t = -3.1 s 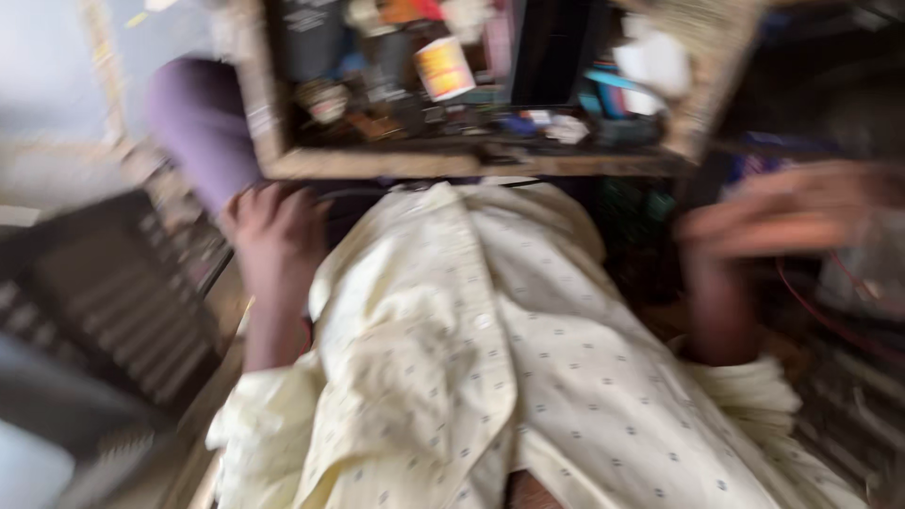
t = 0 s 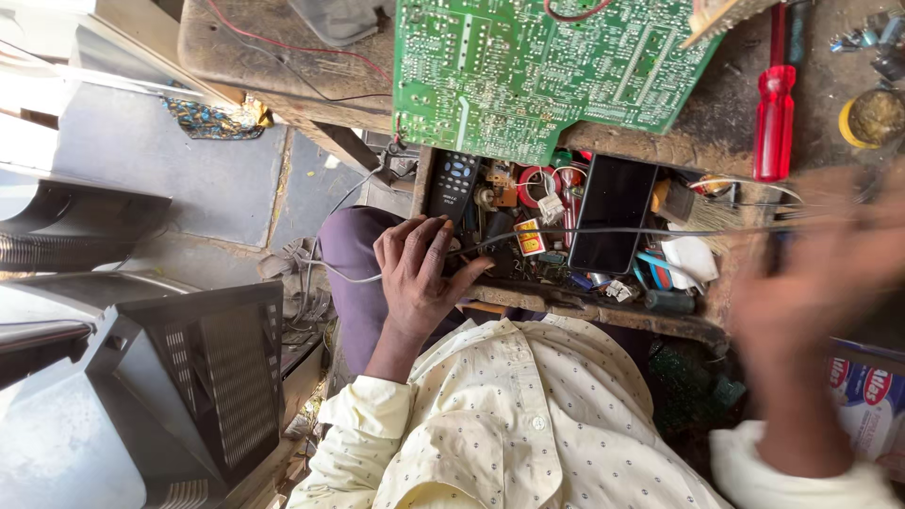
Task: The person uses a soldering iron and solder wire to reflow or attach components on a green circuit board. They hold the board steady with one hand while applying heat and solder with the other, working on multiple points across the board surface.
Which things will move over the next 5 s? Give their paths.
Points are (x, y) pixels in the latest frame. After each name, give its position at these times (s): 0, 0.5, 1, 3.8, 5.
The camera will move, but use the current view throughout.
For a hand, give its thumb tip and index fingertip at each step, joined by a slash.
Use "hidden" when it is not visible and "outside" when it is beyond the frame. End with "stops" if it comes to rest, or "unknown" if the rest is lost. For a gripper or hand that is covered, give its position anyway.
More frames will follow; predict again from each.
grey power cable: (488, 243) (459, 242) (456, 236) (450, 242) (410, 241)
left hand: (488, 260)/(450, 222) (482, 256)/(441, 224) (476, 252)/(436, 224) (456, 242)/(425, 219) (484, 136)/(474, 115)

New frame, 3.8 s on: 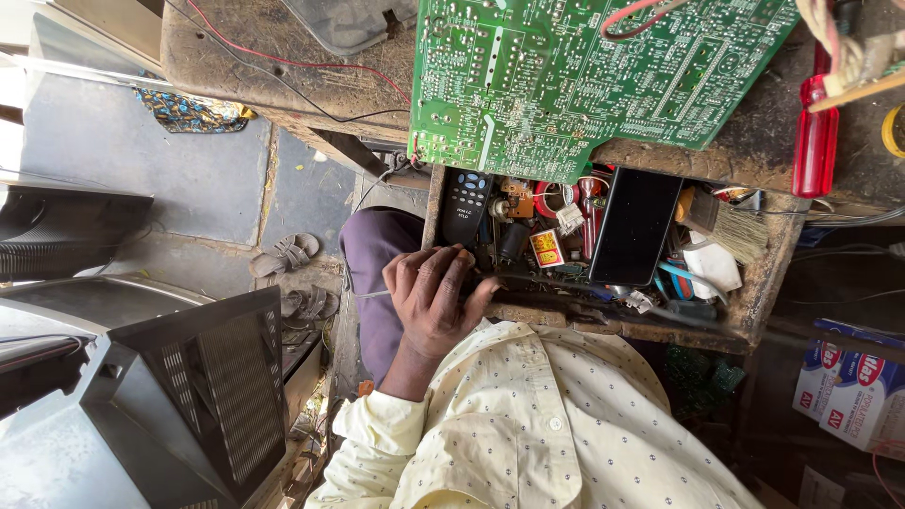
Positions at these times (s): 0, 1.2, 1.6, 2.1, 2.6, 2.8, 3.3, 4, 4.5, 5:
grey power cable: (495, 279) (460, 287) stops
left hand: (496, 274)/(465, 252) (539, 172)/(533, 154) (540, 158)/(533, 138) (542, 153)/(534, 132) (541, 151)/(533, 133) (541, 153)/(533, 139) (576, 217)/(541, 226) outside outside (583, 363)/(550, 336)

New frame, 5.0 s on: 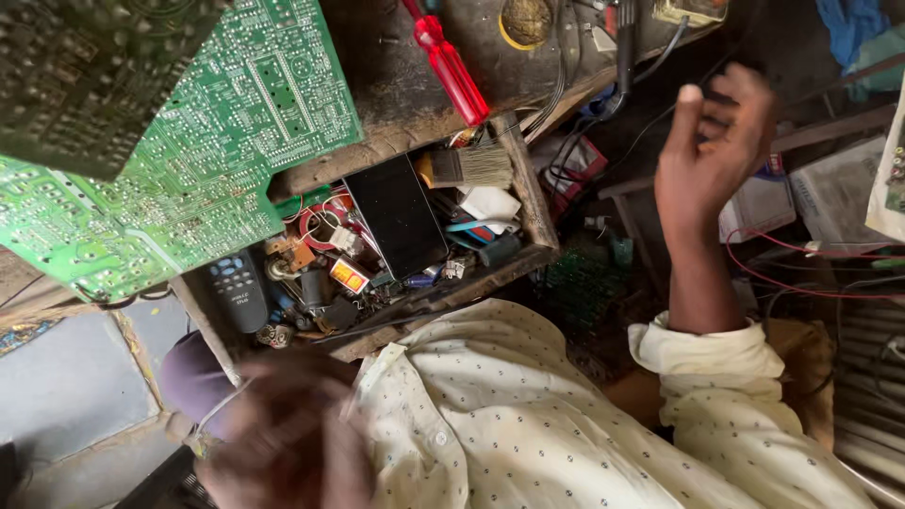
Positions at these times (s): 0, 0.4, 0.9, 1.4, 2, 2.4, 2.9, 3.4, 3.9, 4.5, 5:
soldering iron with black handle: (625, 17) (584, 45) (519, 88) (432, 146) (313, 157) (305, 149) (295, 128) (329, 112) (374, 115) (347, 156) (338, 174)
left hand: (336, 375)/(287, 374) (220, 277)/(149, 305) (208, 216)/(154, 239) (203, 212)/(142, 244) (199, 206)/(148, 227) (188, 208)/(130, 229) (189, 209)/(127, 219) (202, 207)/(155, 214) (204, 211)/(168, 216) (204, 209)/(164, 215) (204, 214)/(172, 218)
right hand: (692, 104)/(729, 76) (635, 53)/(649, 34) (710, 150)/(707, 139) (497, 132)/(490, 127) (363, 135)/(366, 119) (354, 126)/(352, 106) (346, 100)/(338, 79) (385, 89)/(386, 82) (430, 97)/(434, 92) (402, 142)/(403, 130) (395, 161)/(395, 151)

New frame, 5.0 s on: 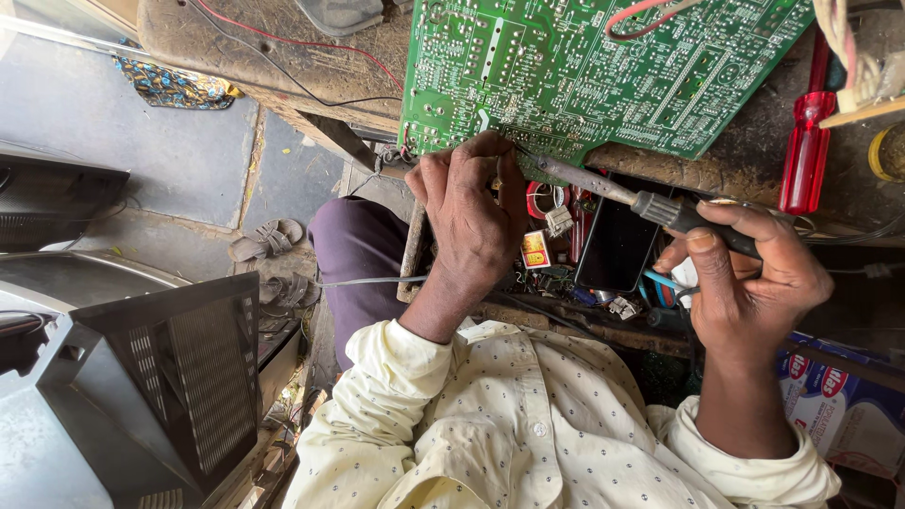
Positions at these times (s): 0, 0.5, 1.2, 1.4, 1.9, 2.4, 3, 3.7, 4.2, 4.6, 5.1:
soldering iron with black handle: (652, 208) (648, 202) (761, 248) (797, 264) outside outside outside outside (789, 283) (647, 228) (635, 219)
left hand: (509, 158)/(500, 151) (508, 157)/(500, 153) (479, 249)/(458, 243) (489, 265)/(465, 257) (624, 261)/(633, 243) (749, 184)/(768, 164) (566, 261)/(553, 248) (477, 253)/(453, 249) (484, 246)/(462, 247) (478, 243)/(455, 244) (476, 241)/(456, 241)
right hand: (699, 227)/(702, 218) (693, 221)/(697, 215) (812, 277)/(814, 275) (852, 314)/(844, 304) outside outside outside outside (836, 327)/(844, 315) (686, 254)/(689, 243) (669, 244)/(675, 230)

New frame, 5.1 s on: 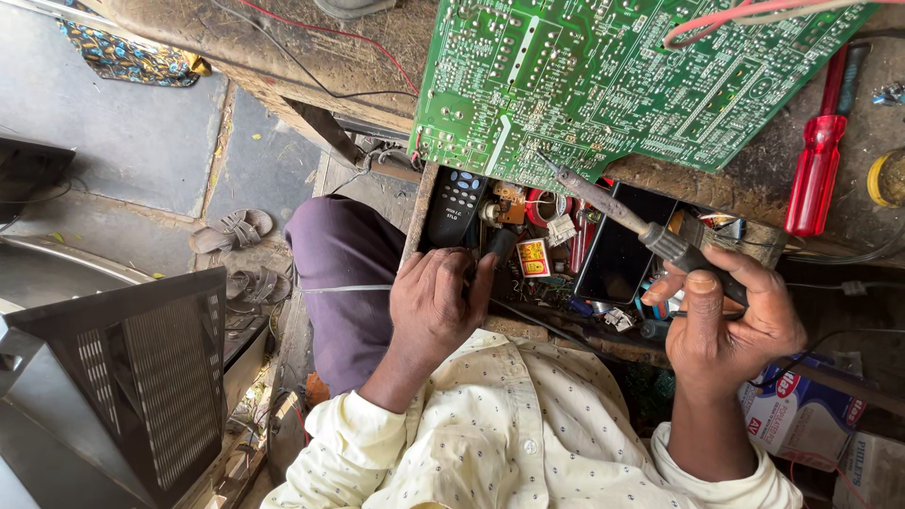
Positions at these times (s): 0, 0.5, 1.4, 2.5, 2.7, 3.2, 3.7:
soldering iron with black handle: (662, 243) (655, 239) (661, 239) outside outside hidden hidden
left hand: (490, 258)/(470, 259) (490, 256)/(470, 258) (490, 255)/(470, 256) (469, 273)/(447, 267) (465, 271)/(432, 260) (478, 214)/(399, 182) (464, 186)/(399, 153)
right hand: (699, 272)/(703, 257) (693, 269)/(696, 253) (695, 263)/(698, 251) outside outside outside (723, 196)/(754, 151)

